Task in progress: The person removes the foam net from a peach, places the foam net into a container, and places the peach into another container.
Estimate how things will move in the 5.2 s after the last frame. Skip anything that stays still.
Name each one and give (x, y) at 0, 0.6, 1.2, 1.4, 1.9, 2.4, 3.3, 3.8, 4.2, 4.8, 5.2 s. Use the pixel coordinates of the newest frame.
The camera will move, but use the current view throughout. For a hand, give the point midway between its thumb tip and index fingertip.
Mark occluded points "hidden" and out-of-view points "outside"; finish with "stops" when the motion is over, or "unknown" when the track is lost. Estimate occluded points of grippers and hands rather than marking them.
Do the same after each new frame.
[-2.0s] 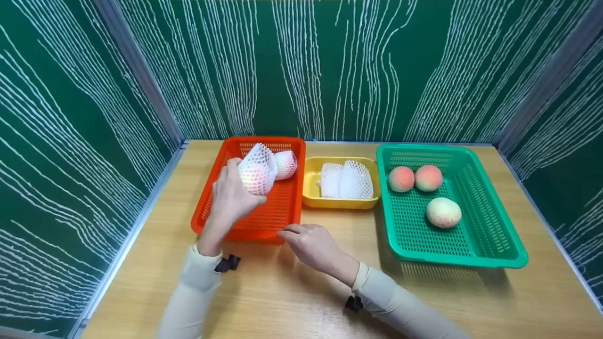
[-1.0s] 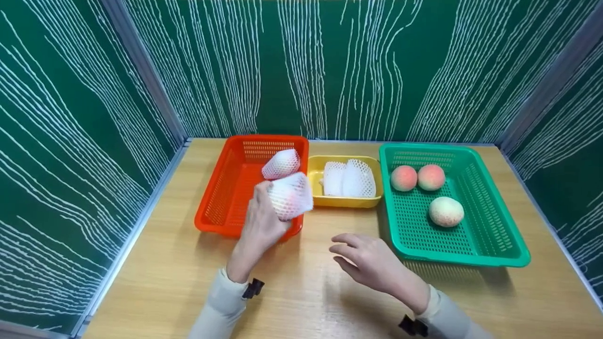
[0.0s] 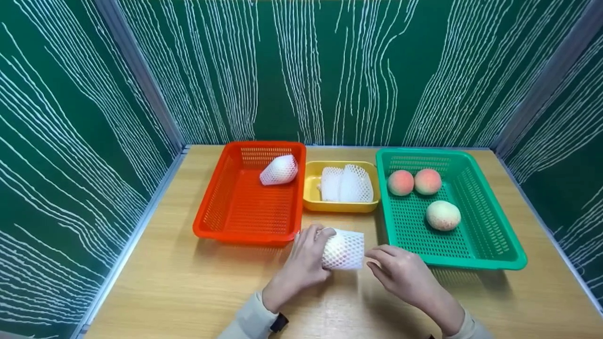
pink and cream peach: (335, 250) (338, 260) (333, 260) (330, 259) stops
white foam net sleeve: (343, 250) (345, 260) (340, 260) (338, 260) stops
left hand: (342, 249) (344, 259) (346, 258) (344, 256) (338, 257) (338, 258) (341, 255) (337, 253) (325, 256) (331, 255) (342, 252)
right hand: (378, 258) (379, 263) (378, 263) (377, 264) (377, 268) (375, 269) (374, 267) (375, 270) stops

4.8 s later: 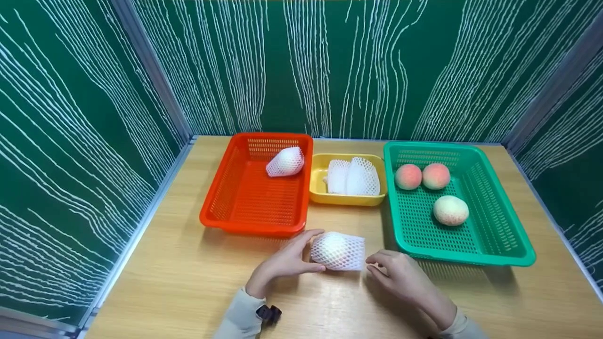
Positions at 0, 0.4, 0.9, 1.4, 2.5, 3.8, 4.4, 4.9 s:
pink and cream peach: (331, 250) (332, 250) (335, 250) (337, 249) (343, 254) (357, 260) (362, 261) (375, 264)
white foam net sleeve: (338, 251) (339, 251) (343, 251) (344, 251) (349, 258) (354, 261) (354, 260) (348, 255)
left hand: (336, 247) (347, 244) (351, 250) (354, 249) (361, 253) (356, 254) (351, 252) (347, 250)

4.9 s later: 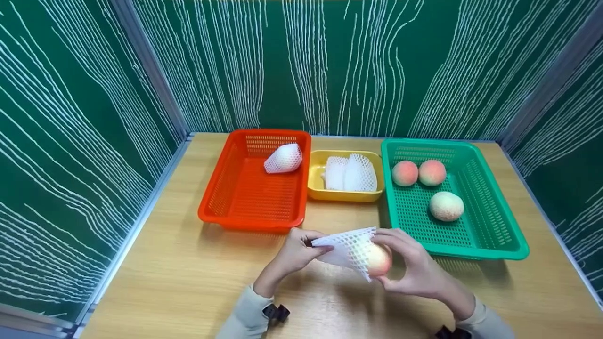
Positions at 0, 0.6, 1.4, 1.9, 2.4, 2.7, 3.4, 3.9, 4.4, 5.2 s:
pink and cream peach: (373, 258) (387, 249) (370, 285) (359, 310) (393, 239) (402, 218) (424, 181) (413, 176) (405, 188) (402, 193)
white foam net sleeve: (346, 250) (345, 247) (347, 260) (349, 263) (345, 259) (346, 260) stops
right hand: (386, 259) (400, 247) unknown

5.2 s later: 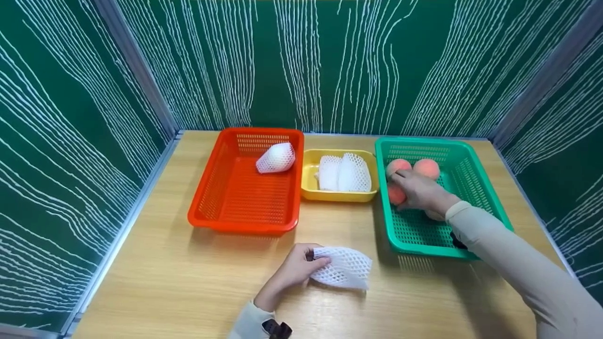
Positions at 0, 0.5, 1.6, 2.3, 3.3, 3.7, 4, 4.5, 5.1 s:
white foam net sleeve: (342, 267) (341, 266) (336, 247) (337, 196) (325, 164) (325, 165) stops
left hand: (342, 258) (342, 256) (335, 239) (334, 193) (340, 170) (341, 174) (343, 176) (354, 179) (349, 177)
right hand: (403, 193) (405, 192) (413, 205) (395, 226) (389, 237) stops

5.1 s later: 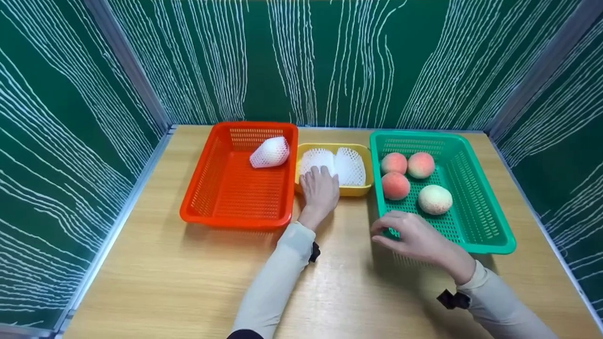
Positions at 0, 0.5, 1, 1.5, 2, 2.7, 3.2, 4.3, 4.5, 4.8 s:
left hand: (343, 171) (346, 174) (346, 176) (349, 200) (322, 211) (272, 151) (273, 139) (285, 147) (287, 147) (290, 149)
right hand: (384, 235) (381, 236) (379, 235) (381, 235) (380, 236) (382, 235) (382, 237) (361, 243) (341, 241) (309, 236)

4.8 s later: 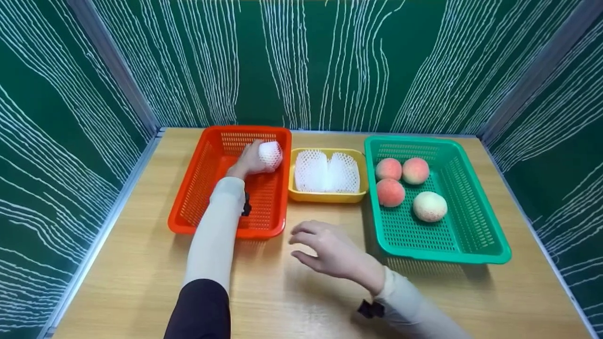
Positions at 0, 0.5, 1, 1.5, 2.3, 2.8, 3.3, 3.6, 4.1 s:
peach wrapped in white foam net: (269, 156) (269, 157) (269, 158) (266, 148) (288, 162) (320, 205) (332, 239) (328, 245) (329, 247)
left hand: (284, 154) (283, 155) (283, 153) (279, 146) (300, 161) (329, 203) (341, 235) (335, 243) (339, 245)
right hand: (303, 246) (284, 237) (284, 233) (285, 236) (322, 244) (353, 253) (367, 255) stops

